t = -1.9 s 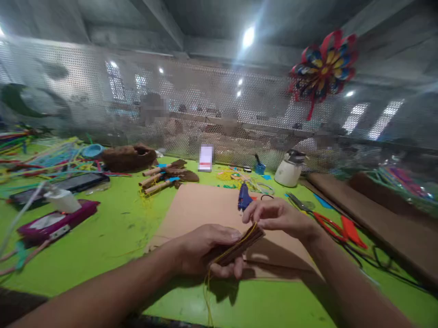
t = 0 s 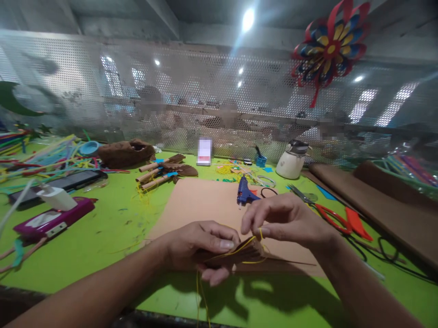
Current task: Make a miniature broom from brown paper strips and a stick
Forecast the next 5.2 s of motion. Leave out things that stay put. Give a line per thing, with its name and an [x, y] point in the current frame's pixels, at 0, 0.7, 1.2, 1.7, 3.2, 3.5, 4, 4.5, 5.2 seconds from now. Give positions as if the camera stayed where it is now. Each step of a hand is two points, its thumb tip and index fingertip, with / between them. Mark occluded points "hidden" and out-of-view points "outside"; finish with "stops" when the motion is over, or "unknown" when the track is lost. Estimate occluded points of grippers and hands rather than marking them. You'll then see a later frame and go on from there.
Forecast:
bundle of brown paper strips: [234, 253] [231, 245] [232, 243] [230, 230] [223, 223] [220, 223] [215, 221] [215, 216] [213, 215]
yellow string: [233, 252] [231, 245] [228, 244] [201, 256] [201, 266] [201, 267] [206, 260] [209, 255] [209, 253]
left hand: [232, 248]/[242, 266] [228, 244]/[231, 254] [230, 240]/[232, 253] [233, 220]/[234, 251] [226, 235]/[234, 233] [230, 231]/[233, 232] [220, 212]/[226, 221] [218, 202]/[227, 204] [215, 203]/[223, 204]
right hand: [261, 236]/[262, 238] [263, 250]/[253, 246] [259, 233]/[259, 235] [261, 221]/[264, 226] [253, 204]/[249, 201] [239, 214]/[231, 205] [235, 215]/[231, 212] [215, 229]/[217, 237] [214, 225]/[218, 234]

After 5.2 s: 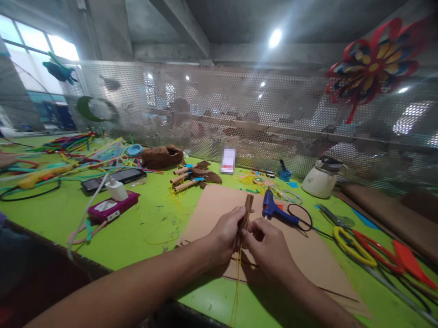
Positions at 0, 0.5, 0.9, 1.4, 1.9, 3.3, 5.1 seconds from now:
bundle of brown paper strips: [244, 221] [242, 220] [242, 220] [245, 219] [244, 220] [250, 233] [254, 244]
yellow string: [240, 258] [239, 261] [238, 267] [241, 268] [237, 255] [250, 262] [248, 279]
left hand: [246, 209]/[252, 212] [246, 205]/[249, 211] [246, 205]/[250, 211] [252, 208]/[250, 215] [250, 210]/[249, 215] [261, 215]/[264, 226] [265, 229]/[269, 236]
right hand: [245, 231]/[249, 240] [245, 233]/[246, 243] [243, 235]/[241, 243] [247, 242]/[245, 248] [245, 252]/[240, 257] [261, 205]/[260, 220] [260, 210]/[266, 221]

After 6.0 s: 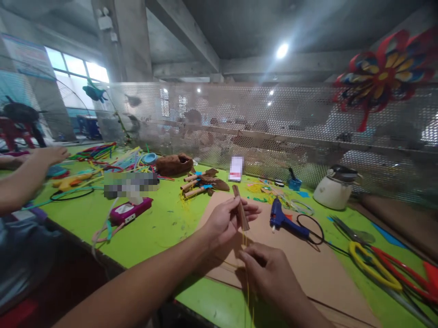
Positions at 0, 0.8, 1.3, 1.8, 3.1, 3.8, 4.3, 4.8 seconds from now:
bundle of brown paper strips: [241, 209] [245, 213] [244, 216] [244, 216] [240, 217] [239, 220] [248, 232] [259, 244]
yellow string: [245, 248] [239, 249] [234, 254] [235, 252] [233, 258] [234, 255] [239, 270] [237, 284]
left hand: [239, 199]/[246, 203] [245, 203]/[250, 208] [245, 202]/[254, 211] [247, 204]/[251, 213] [242, 202]/[246, 210] [238, 199]/[249, 213] [245, 200]/[260, 226] [261, 255]/[277, 256]
right hand: [241, 253]/[245, 272] [242, 273]/[241, 282] [237, 290]/[240, 297] [236, 293]/[235, 297] [230, 311]/[229, 311] [228, 316]/[238, 320] [264, 223]/[263, 229] [287, 235]/[265, 214]

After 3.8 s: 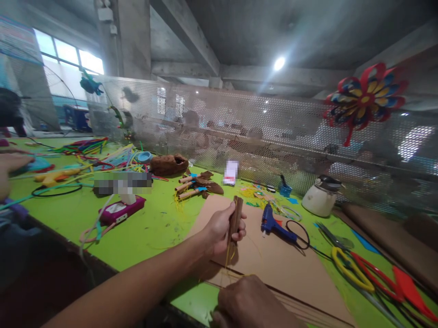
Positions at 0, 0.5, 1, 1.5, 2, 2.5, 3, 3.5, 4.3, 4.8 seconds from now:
bundle of brown paper strips: [234, 224] [242, 235] [253, 247] [262, 262] [266, 271] [268, 268] [271, 274] [264, 259] [239, 227] [235, 225]
yellow string: [228, 258] [233, 272] [231, 285] [235, 296] [235, 304] [235, 303] [237, 308] [237, 305] [243, 269] [243, 256]
left hand: [233, 203]/[244, 217] [241, 205]/[253, 230] [255, 257]/[269, 259] [268, 266]/[274, 278] [271, 279]/[279, 293] [273, 276]/[280, 288] [276, 284]/[278, 291] [269, 266]/[271, 270] [242, 220]/[245, 222] [239, 217]/[242, 218]
right hand: [219, 319]/[229, 323] [258, 227]/[257, 232] [279, 239]/[259, 219] [287, 242]/[285, 248] [292, 247]/[283, 248] [300, 235]/[303, 240] [287, 235]/[293, 241] [283, 235]/[287, 241] [241, 281]/[248, 304] [255, 276]/[247, 264]

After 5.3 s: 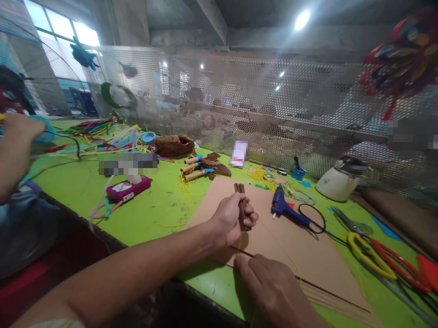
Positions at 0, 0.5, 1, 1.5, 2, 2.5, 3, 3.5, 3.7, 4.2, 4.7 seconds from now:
bundle of brown paper strips: [242, 207] [246, 211] [250, 211] [253, 218] [254, 213] [255, 214] [258, 221] [254, 220] [255, 222] [245, 210] [244, 209]
yellow string: [240, 244] [243, 251] [242, 250] [267, 261] [275, 266] [287, 269] [251, 269] [246, 262] [256, 242] [252, 262] [233, 255]
left hand: [247, 199]/[246, 201] [252, 203]/[250, 207] [261, 203]/[259, 211] [268, 205]/[269, 217] [264, 202]/[269, 215] [265, 203]/[271, 217] [268, 205]/[277, 219] [270, 210]/[283, 215] [271, 214]/[272, 238] [259, 204]/[263, 200] [259, 203]/[263, 198]
right hand: [251, 276]/[235, 265] [248, 276]/[236, 276] [248, 278]/[249, 291] [278, 239]/[271, 247] [273, 237]/[267, 243] [286, 233]/[275, 236] [264, 254]/[254, 253] [250, 248]/[246, 251] [257, 245]/[257, 247] [271, 241]/[267, 239] [296, 246]/[283, 244]

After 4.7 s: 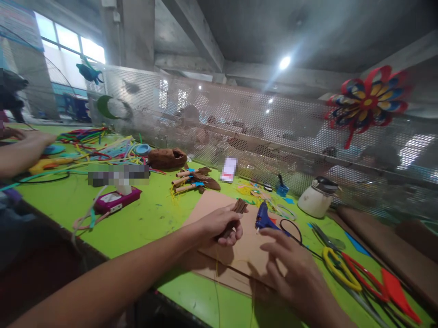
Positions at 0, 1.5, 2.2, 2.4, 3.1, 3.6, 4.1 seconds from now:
bundle of brown paper strips: [230, 222] [247, 255] [251, 250] [250, 247] [254, 242] [263, 243] [266, 240]
yellow string: [218, 269] [256, 286] [256, 284] [257, 284] [259, 277] stops
left hand: [243, 217]/[248, 213] [259, 255]/[256, 268] [255, 249]/[254, 270] [255, 246]/[250, 266] [263, 242]/[263, 255] [258, 247]/[253, 258] [261, 240]/[253, 258]
right hand: [272, 257]/[262, 255] [262, 244]/[260, 243] [265, 236]/[266, 237] [268, 233]/[269, 234] [271, 230]/[270, 232] [292, 242]/[280, 240] [299, 233]/[297, 238]

